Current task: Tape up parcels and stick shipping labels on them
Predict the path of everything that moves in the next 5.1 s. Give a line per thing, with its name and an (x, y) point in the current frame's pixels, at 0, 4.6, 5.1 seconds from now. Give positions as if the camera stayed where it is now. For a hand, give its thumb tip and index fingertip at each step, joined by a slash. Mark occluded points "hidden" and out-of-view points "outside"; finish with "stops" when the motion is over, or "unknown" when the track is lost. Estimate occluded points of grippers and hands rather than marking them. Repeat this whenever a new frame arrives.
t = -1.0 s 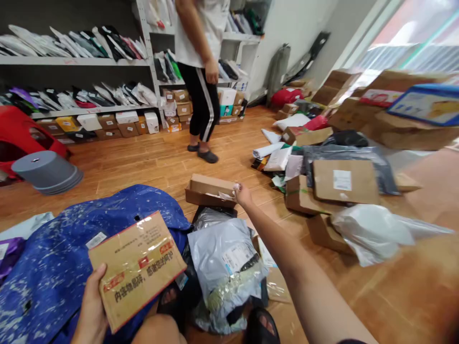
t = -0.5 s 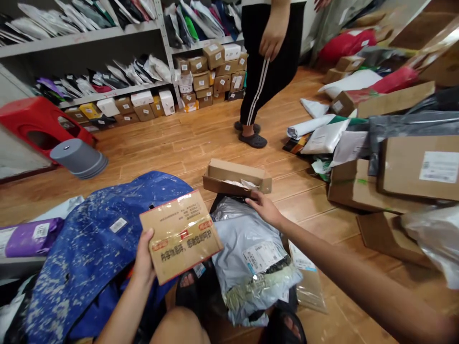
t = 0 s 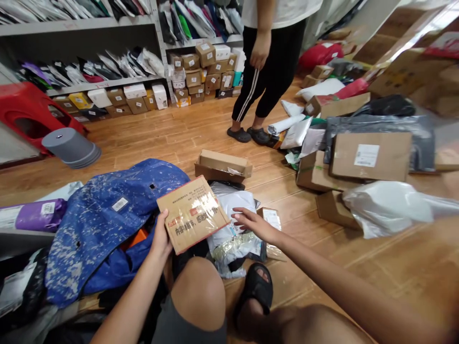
small cardboard box with red print: (194, 213) (203, 193) (203, 193)
turquoise plastic mailer bag: hidden (151, 208) (158, 228)
left hand: (169, 210)/(176, 207) (147, 222)/(142, 221) (152, 234)/(143, 221)

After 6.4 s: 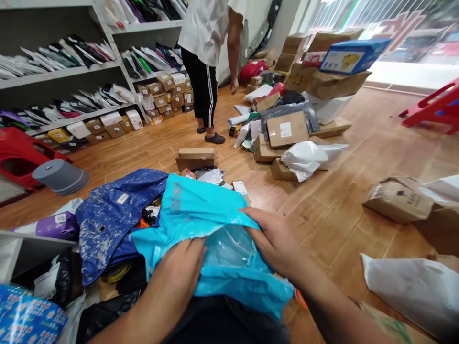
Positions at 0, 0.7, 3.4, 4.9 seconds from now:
turquoise plastic mailer bag: (212, 244) (205, 248) (205, 238) (195, 228)
left hand: (202, 250)/(212, 239) (198, 280)/(225, 259) (211, 275)/(220, 264) (173, 280)/(178, 253)
right hand: (241, 221)/(231, 225) (240, 226)/(231, 227) (217, 294)/(217, 293) (257, 265)/(263, 271)

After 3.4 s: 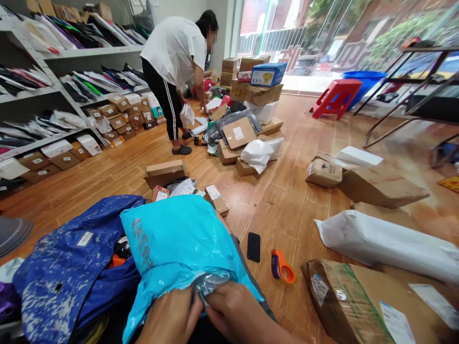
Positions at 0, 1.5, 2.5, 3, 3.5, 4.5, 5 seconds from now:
turquoise plastic mailer bag: (183, 253) (170, 246) (187, 229) (194, 221) (190, 256) (185, 241) (185, 248)
small white paper slip: hidden (247, 252) (247, 227) (240, 226) stops
left hand: (193, 290)/(200, 275) (153, 314)/(152, 279) unknown
right hand: (205, 308)/(205, 306) (232, 262)/(240, 265) (244, 210)/(244, 212) (226, 220)/(227, 202) (238, 288)/(222, 287) (212, 226)/(218, 216) (222, 246)/(236, 215)

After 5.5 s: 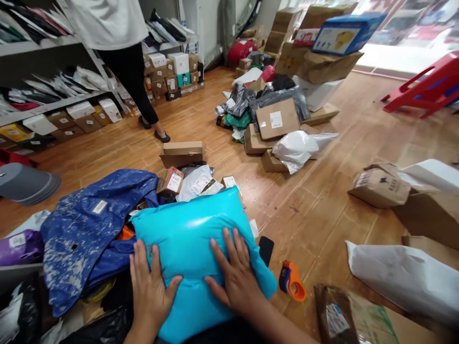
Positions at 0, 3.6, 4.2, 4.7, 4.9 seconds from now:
orange and blue tape dispenser: (293, 282) (258, 313) outside outside outside
left hand: (179, 269)/(155, 245) (194, 272)/(208, 267) outside (124, 342)/(142, 327) (110, 322)/(128, 304)
right hand: (208, 272)/(212, 240) (285, 285)/(246, 297) outside outside outside/(242, 312)

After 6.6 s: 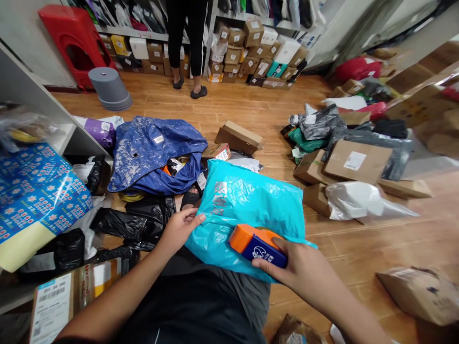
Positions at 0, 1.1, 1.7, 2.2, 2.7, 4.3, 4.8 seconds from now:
turquoise plastic mailer bag: (247, 217) (240, 215) (253, 215) (225, 207) (270, 162) (230, 208) (215, 200)
orange and blue tape dispenser: (258, 247) (327, 278) (319, 265) (315, 257) hidden hidden (310, 274)
left hand: (208, 215)/(205, 211) (213, 205)/(205, 206) (228, 217)/(229, 187) (265, 248)/(285, 235) (354, 58)/(334, 76) (193, 202)/(193, 204) (193, 202)/(187, 202)
right hand: (253, 258)/(270, 258) (327, 292)/(348, 293) (320, 274)/(328, 280) (325, 262)/(305, 261) unknown

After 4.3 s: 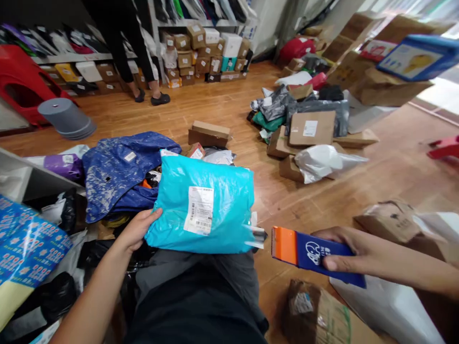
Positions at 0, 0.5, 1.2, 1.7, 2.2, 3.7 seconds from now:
turquoise plastic mailer bag: (204, 204) (193, 202) (192, 200) (215, 165) (220, 221) (210, 209)
orange and blue tape dispenser: hidden (281, 240) (280, 235) (441, 152) (213, 215) hidden
left hand: (165, 210)/(170, 212) (169, 210)/(166, 212) (237, 244)/(248, 225) (234, 93)/(230, 92) (159, 230)/(161, 219) (172, 205)/(175, 209)

